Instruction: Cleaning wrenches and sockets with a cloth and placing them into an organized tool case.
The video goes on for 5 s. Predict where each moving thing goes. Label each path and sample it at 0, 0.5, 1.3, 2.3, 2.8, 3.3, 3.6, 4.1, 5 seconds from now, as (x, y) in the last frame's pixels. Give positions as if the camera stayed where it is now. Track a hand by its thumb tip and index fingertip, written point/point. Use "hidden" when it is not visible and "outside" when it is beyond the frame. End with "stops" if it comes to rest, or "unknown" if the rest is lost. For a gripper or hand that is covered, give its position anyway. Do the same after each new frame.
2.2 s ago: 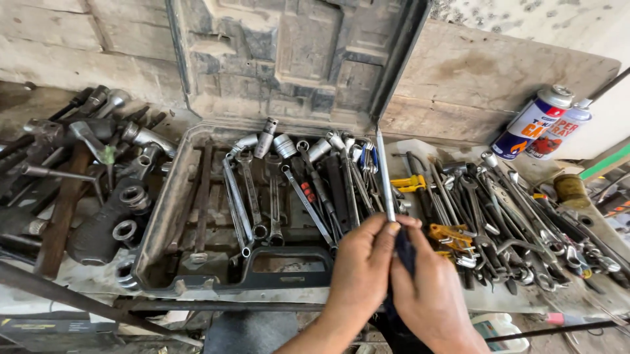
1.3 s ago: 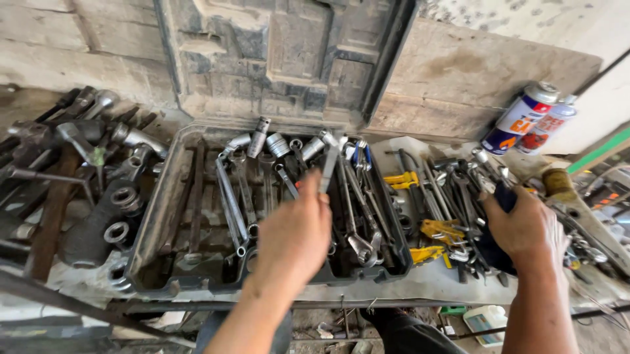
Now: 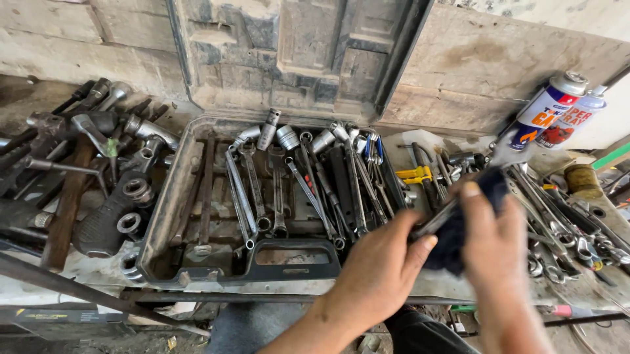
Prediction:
dark blue cloth: (461, 224) (422, 247) (499, 262) (416, 263) (427, 245) (476, 248) (468, 254) (467, 248) (540, 254)
silver open-ended wrench: (463, 195) (462, 186) (305, 154) hidden hidden hidden hidden hidden hidden
small bent steel wrench: hidden hidden hidden (388, 195) (414, 235) (289, 173) (264, 169) hidden hidden
hex key set in yellow holder: (451, 226) (451, 226) (451, 226) hidden hidden (447, 224) (440, 224) (441, 225) (497, 219)
left hand: (430, 238)/(425, 225) (425, 242)/(416, 244) (300, 179)/(298, 185) (387, 217)/(396, 218) (411, 246)/(401, 256) (291, 174)/(298, 163) (273, 173)/(275, 170) (293, 173)/(282, 166) (412, 235)/(412, 209)
right hand: (467, 186)/(460, 188) (459, 195)/(444, 195) (468, 226)/(473, 214) (405, 228)/(411, 209) (438, 195)/(439, 202) (454, 230)/(457, 205) (445, 233)/(449, 213) (442, 228)/(455, 210) (543, 204)/(540, 193)

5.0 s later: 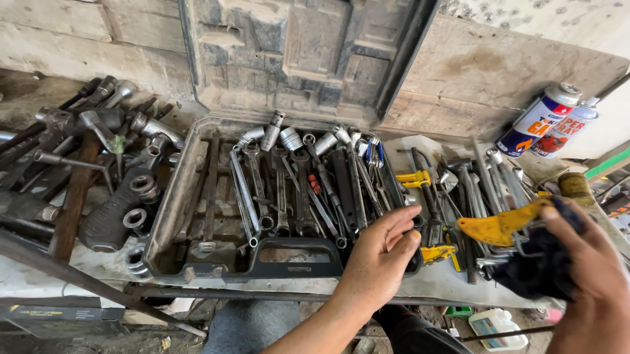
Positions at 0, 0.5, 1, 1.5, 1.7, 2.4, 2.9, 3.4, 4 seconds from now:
dark blue cloth: (541, 261) (515, 283) (518, 260) (552, 224) (535, 238) (523, 235) (495, 226) (469, 217) (528, 222)
hex key set in yellow holder: (500, 224) (456, 241) (421, 252) (428, 306) (431, 292) (303, 182) (313, 181) (312, 171) (312, 171)
left hand: (418, 236)/(418, 211) (404, 220)/(435, 210) (434, 264)/(418, 231) (442, 316)/(445, 293) (446, 288)/(449, 278) (302, 168)/(289, 154) (333, 174)/(316, 150) (361, 186)/(358, 162) (454, 279)/(458, 250)
right hand: (546, 212)/(543, 201) (510, 223)/(499, 206) (531, 218)/(544, 182) (564, 192)/(571, 171) (563, 200)/(535, 194) (564, 203)/(542, 191) (488, 212)/(509, 200) (463, 210)/(476, 196) (538, 201)/(537, 209)

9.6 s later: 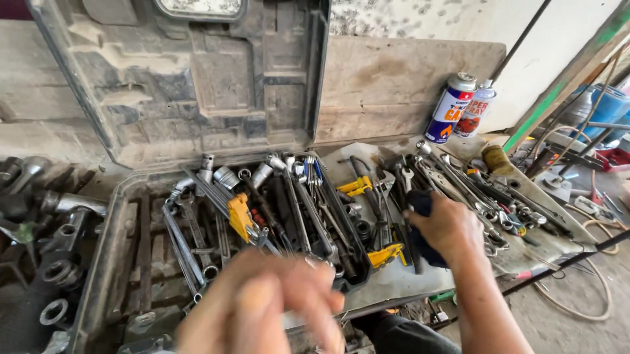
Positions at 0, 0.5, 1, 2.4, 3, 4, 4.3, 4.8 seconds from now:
dark blue cloth: (423, 224) (430, 231) (333, 252) (363, 239) (385, 225) (336, 267) (337, 260) (397, 227)
dark combination wrench: hidden (410, 193) (313, 198) (342, 236) (374, 233) (306, 204) (297, 206) (306, 220)
left hand: (275, 258)/(319, 264) (320, 229)/(343, 237) (327, 233)/(332, 222) (344, 262)/(345, 246) (357, 272)/(358, 258) (318, 237)/(314, 242) (306, 227)/(302, 230) (294, 230)/(300, 228)
right hand: (407, 214)/(430, 204) (419, 216)/(430, 202) (340, 238)/(332, 202) (361, 197)/(364, 189) (412, 176)/(402, 170) (326, 237)/(329, 222) (319, 252)/(321, 220) (390, 216)/(400, 199)

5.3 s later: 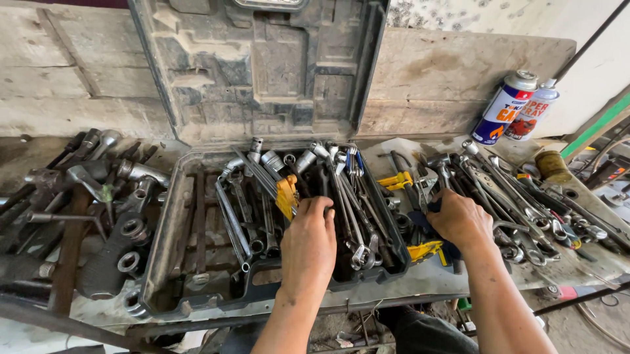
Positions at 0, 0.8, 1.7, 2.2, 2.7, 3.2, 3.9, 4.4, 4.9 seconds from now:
dark blue cloth: (431, 224) (467, 215) (403, 233) (437, 246) (511, 246) (523, 245) (390, 294) (389, 225) (394, 232)
small yellow-handled screwdriver: hidden (419, 244) (381, 197) (377, 223) stops
Y-shaped socket wrench with bit: hidden hidden hidden hidden hidden (514, 207) (367, 226) (375, 226) (389, 241)
left hand: (330, 214)/(328, 209) (417, 267)/(405, 244) (364, 218)/(360, 198) (365, 218)/(367, 205) (372, 225)/(375, 212) (373, 224)/(377, 212) (371, 219)/(378, 203) (376, 232)/(383, 226) (392, 256)/(395, 261)
right hand: (426, 215)/(438, 201) (479, 171)/(475, 163) (390, 220)/(401, 207) (417, 213)/(430, 205) (491, 221)/(504, 210) (521, 203)/(515, 200) (385, 265)/(377, 245) (388, 212)/(377, 187) (388, 200)/(386, 187)

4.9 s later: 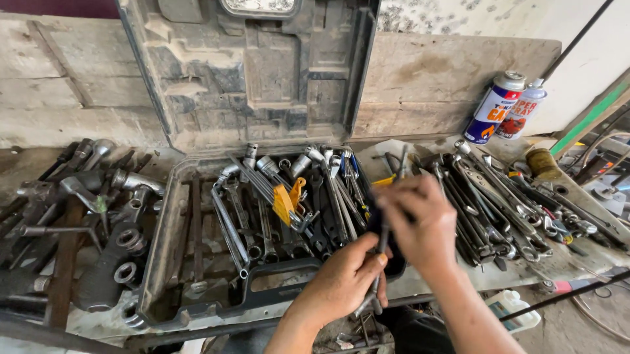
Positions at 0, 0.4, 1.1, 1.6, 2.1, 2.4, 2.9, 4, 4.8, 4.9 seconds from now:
dark blue cloth: (389, 236) (406, 225) (363, 237) (395, 260) (474, 226) (518, 234) (505, 226) (397, 248) (451, 240) (452, 240)
Y-shaped socket wrench with bit: (384, 246) (392, 255) (341, 194) (219, 217) (220, 233) (230, 256) (230, 256) (230, 256) hidden hidden
dark straight steel tool: hidden hidden hidden hidden hidden hidden hidden (392, 248) (235, 202) (236, 203)
left hand: (387, 261)/(390, 265) (395, 268)/(396, 277) (350, 225)/(349, 228) (224, 218)/(215, 230) (228, 229)/(218, 213) (308, 214)/(309, 207) (371, 239)/(374, 236) (390, 278)/(372, 284) (255, 222)/(245, 239) (250, 219)/(237, 224)
right hand: (382, 204)/(380, 191) (417, 189)/(402, 185) (359, 234)/(370, 239) (381, 245)/(391, 241) (475, 200)/(487, 227) (501, 212)/(524, 219) (485, 206)/(501, 205) (389, 219)/(393, 188) (460, 200)/(459, 181) (459, 200)/(458, 181)

